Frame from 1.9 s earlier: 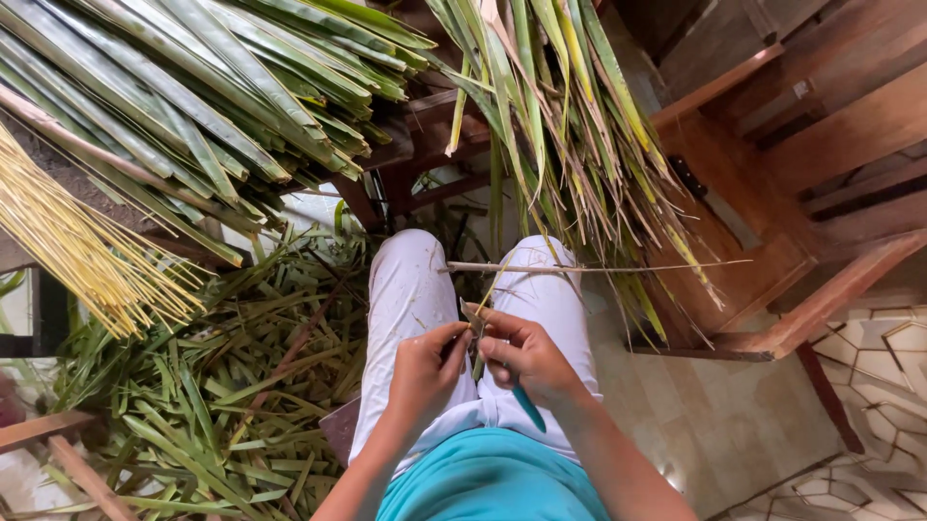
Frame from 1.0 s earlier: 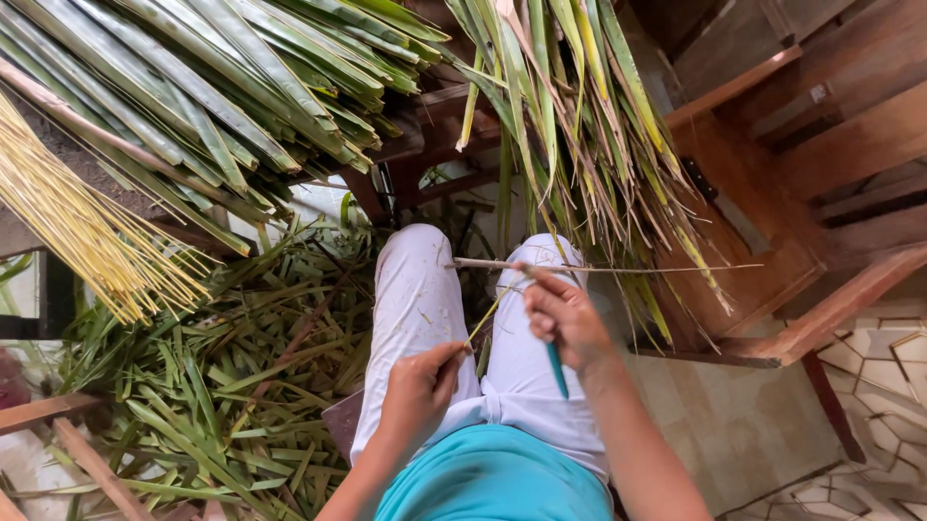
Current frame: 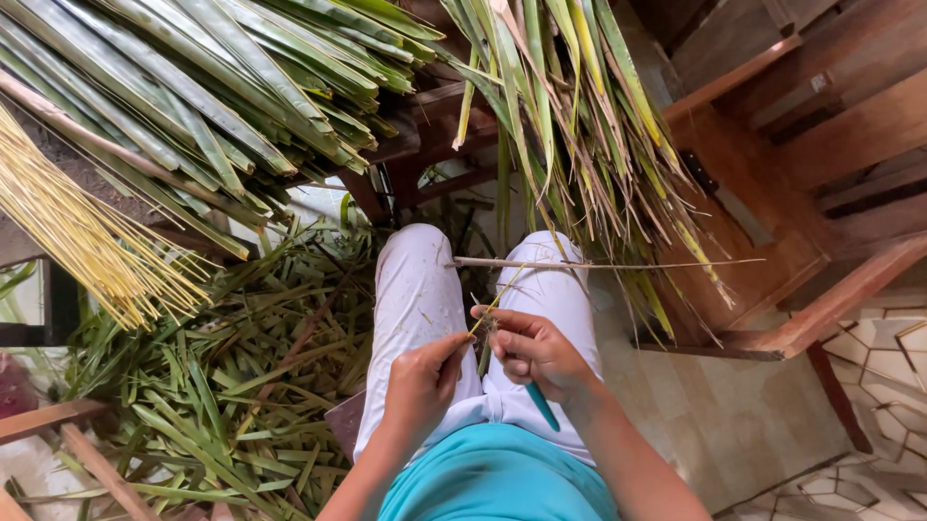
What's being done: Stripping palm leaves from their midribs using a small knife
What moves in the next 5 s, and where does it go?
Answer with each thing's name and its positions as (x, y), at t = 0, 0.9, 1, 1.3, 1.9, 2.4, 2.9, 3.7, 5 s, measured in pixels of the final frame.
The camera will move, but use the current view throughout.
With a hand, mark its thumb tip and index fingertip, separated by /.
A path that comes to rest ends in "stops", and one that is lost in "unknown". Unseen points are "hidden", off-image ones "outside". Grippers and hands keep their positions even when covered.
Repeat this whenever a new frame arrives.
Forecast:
small knife with teal handle: (521, 376) (523, 381) (543, 357) (533, 368) (561, 343) (545, 337) (536, 340) (527, 358) (515, 360)
thin yellow palm midrib: (500, 295) (500, 295) (501, 302) (494, 298) (298, 324) (195, 262) (71, 230) hidden hidden
left hand: (458, 355)/(468, 338) (463, 354)/(475, 353) (460, 362)/(471, 362) (455, 356)/(465, 346) (415, 357)/(419, 354) (228, 283)/(245, 266) (147, 282)/(154, 274) (291, 154)/(229, 139) (259, 140)/(252, 125)
right hand: (502, 341)/(479, 310) (500, 347)/(474, 317) (520, 322)/(498, 291) (508, 336)/(491, 287) (554, 298)/(541, 271) (540, 299)/(527, 276) (528, 302)/(517, 277) (517, 317)/(504, 291) (504, 323)/(492, 296)

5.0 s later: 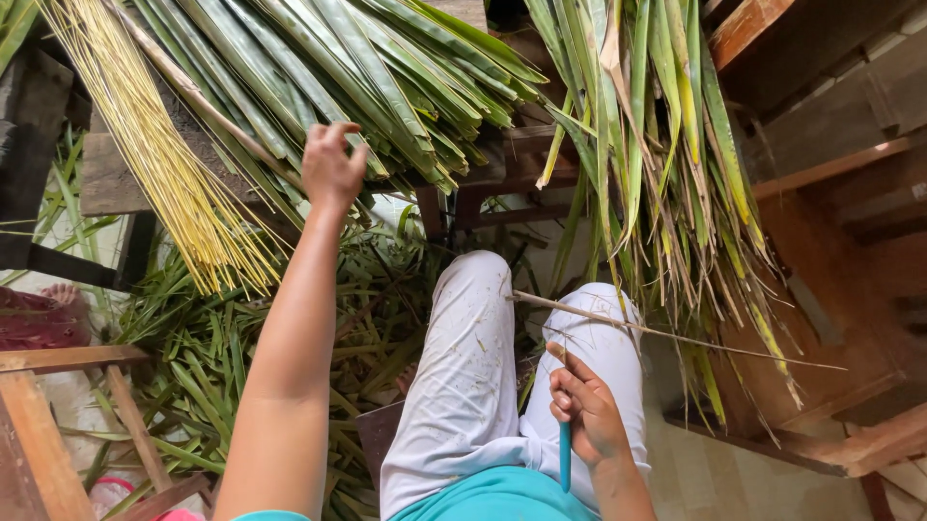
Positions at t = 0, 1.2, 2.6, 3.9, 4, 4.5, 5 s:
small knife with teal handle: (565, 417) (566, 418) (490, 284) (540, 388) (552, 408) (557, 438) (555, 451)
green palm leaf with midrib: hidden (315, 110) (350, 168) (379, 224) (388, 238) (610, 222) (718, 277)
left hand: (360, 143)/(356, 128) (409, 176)/(412, 183) (440, 281)/(423, 270) (467, 376)/(461, 333) (483, 416)/(482, 374) (502, 394)/(515, 386) (529, 413)/(535, 423)
right hand: (561, 376)/(552, 345) (558, 378)/(544, 350) (459, 270)/(459, 247) (531, 358)/(524, 329) (546, 375)/(542, 340) (555, 410)/(544, 371) (536, 430)/(527, 397)

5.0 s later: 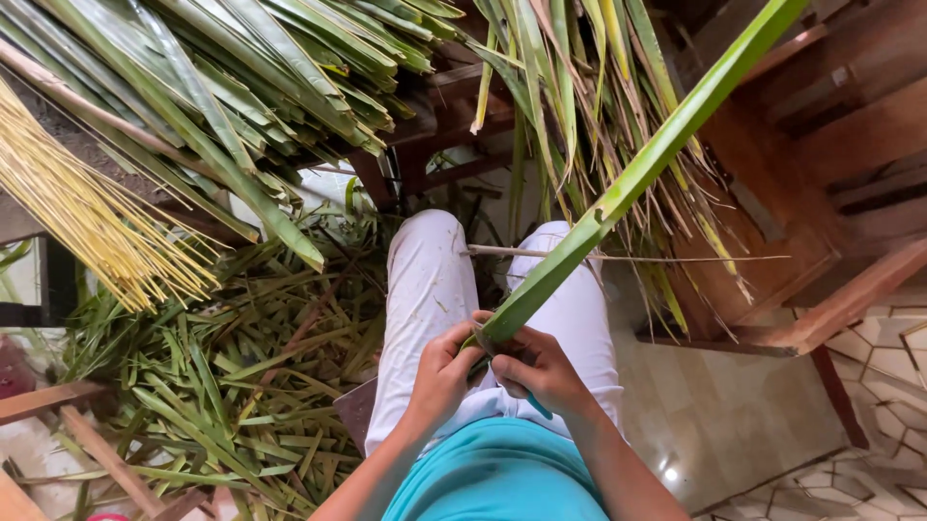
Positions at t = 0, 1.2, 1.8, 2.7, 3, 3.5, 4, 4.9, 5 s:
small knife with teal handle: (514, 376) (551, 353) (553, 354) (533, 364) (541, 358) (535, 350) (549, 327) (539, 324) (543, 322)
green palm leaf with midrib: (637, 174) (592, 158) (614, 181) (611, 175) (609, 204) (592, 206) (569, 235) (538, 248) (538, 251)
left hand: (483, 346)/(490, 354) (480, 350)/(492, 359) (474, 377)/(480, 386) (476, 354)/(492, 341) (452, 378)/(477, 344) (449, 370)/(481, 318) (424, 377)/(447, 340) (453, 353)/(463, 335) (452, 353)/(461, 322)
right hand: (494, 361)/(480, 332) (536, 343)/(526, 289) (545, 316)/(540, 302) (521, 326)/(512, 305) (536, 327)/(528, 303) (526, 319)/(515, 294) (544, 286)/(540, 268) (532, 282)/(528, 259) (536, 277)/(533, 270)

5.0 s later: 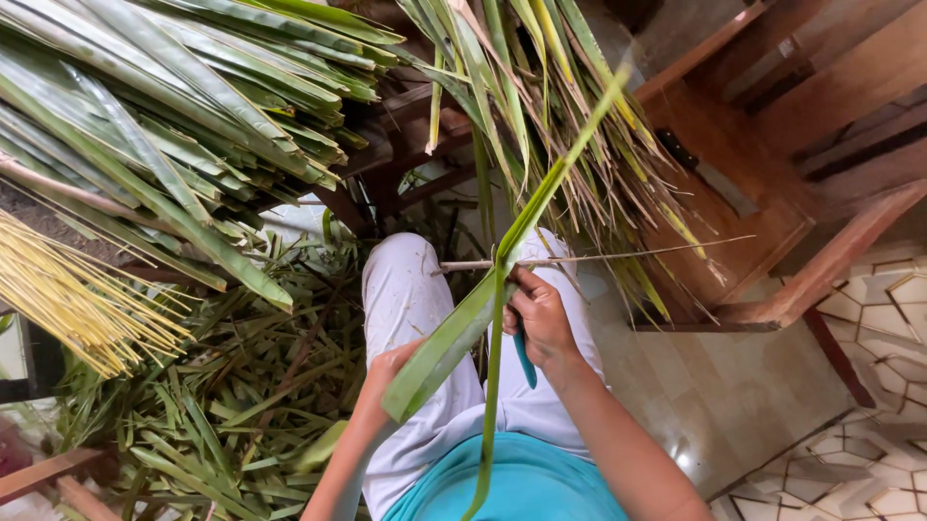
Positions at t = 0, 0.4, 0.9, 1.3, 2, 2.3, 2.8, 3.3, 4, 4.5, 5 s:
small knife with teal handle: (517, 330) (526, 309) (532, 293) (524, 300) (530, 276) (545, 248) (519, 207) (605, 173) (521, 265) (492, 249) (510, 337)
green palm leaf with midrib: (504, 260) (496, 277) (481, 269) (482, 277) (462, 288) (457, 287) (378, 258) (444, 221) (459, 271) (481, 246) (515, 219)
left hand: (429, 373)/(437, 341) (423, 386)/(432, 345) (392, 398)/(411, 380) (431, 368)/(443, 344) (398, 383)/(414, 358) (369, 392)/(381, 365) (344, 357)/(354, 343) (411, 317)/(420, 314) (434, 334)/(426, 323) (419, 289)/(414, 281) (447, 285)/(432, 283)
right hand: (505, 287)/(502, 280) (518, 266)/(514, 244) (523, 251)/(523, 236) (516, 252)/(511, 237) (521, 233)/(518, 213) (539, 211)/(540, 179) (515, 210)/(513, 143) (602, 171)/(615, 132) (514, 281)/(517, 236) (488, 264)/(488, 226) (487, 311)/(484, 266)

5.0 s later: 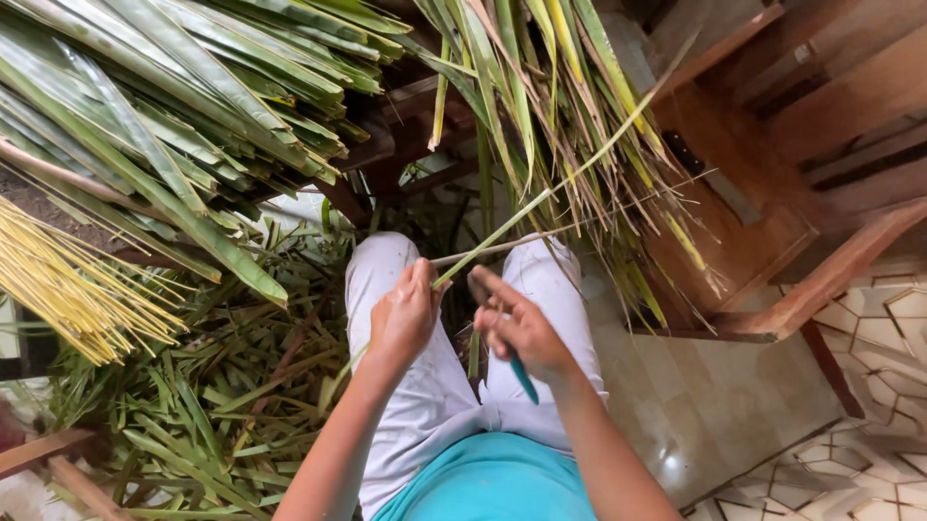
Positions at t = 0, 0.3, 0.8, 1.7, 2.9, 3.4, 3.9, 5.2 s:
small knife with teal handle: (505, 342) (496, 353) (505, 358) (473, 362) (553, 271) (466, 377) (501, 354) (489, 390)
green palm leaf with midrib: (514, 220) (526, 239) (535, 242) (505, 286) (441, 269) (447, 268) (471, 276) (466, 285)
left hand: (443, 286)/(427, 283) (463, 325)/(451, 302) (455, 317)/(462, 350) (453, 342)/(446, 360) (302, 385)/(306, 410) (416, 329)/(428, 343) (443, 352)/(450, 347) (414, 364)/(412, 323)
right hand: (483, 315)/(481, 268) (479, 315)/(468, 282) (494, 323)/(480, 289) (465, 361)/(455, 330) (556, 225)/(554, 203) (438, 355)/(428, 314) (479, 316)/(467, 279) (457, 356)/(437, 319)

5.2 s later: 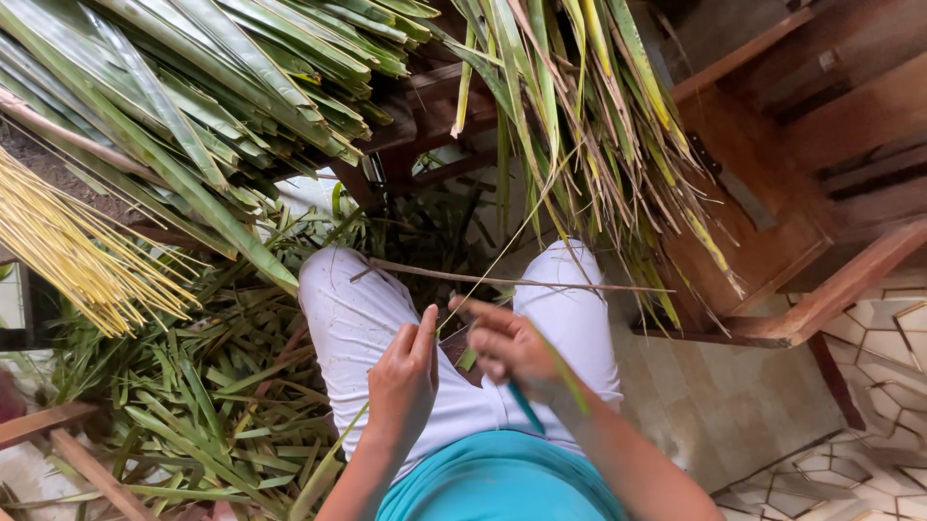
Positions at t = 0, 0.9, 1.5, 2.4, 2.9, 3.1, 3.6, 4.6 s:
small knife with teal handle: (504, 376) (511, 375) (490, 388) (539, 333) (537, 298) (523, 287) (502, 304) (492, 339)
green palm leaf with midrib: (485, 272) (490, 280) (493, 288) (489, 300) (486, 287) (477, 279) (443, 255) (475, 245)
left hand: (430, 348)/(430, 307) (445, 348)/(455, 321) (437, 363)/(452, 357) (416, 388)/(432, 396) (408, 398)/(423, 407) (413, 392)/(426, 402) (398, 346)/(412, 344) (412, 349)/(419, 326)
right hand: (474, 341)/(455, 304) (490, 336)/(474, 297) (468, 367)/(447, 329) (519, 296)/(506, 264) (517, 265)/(513, 236) (502, 251)/(499, 224) (497, 252)/(477, 241) (472, 298)/(456, 262)

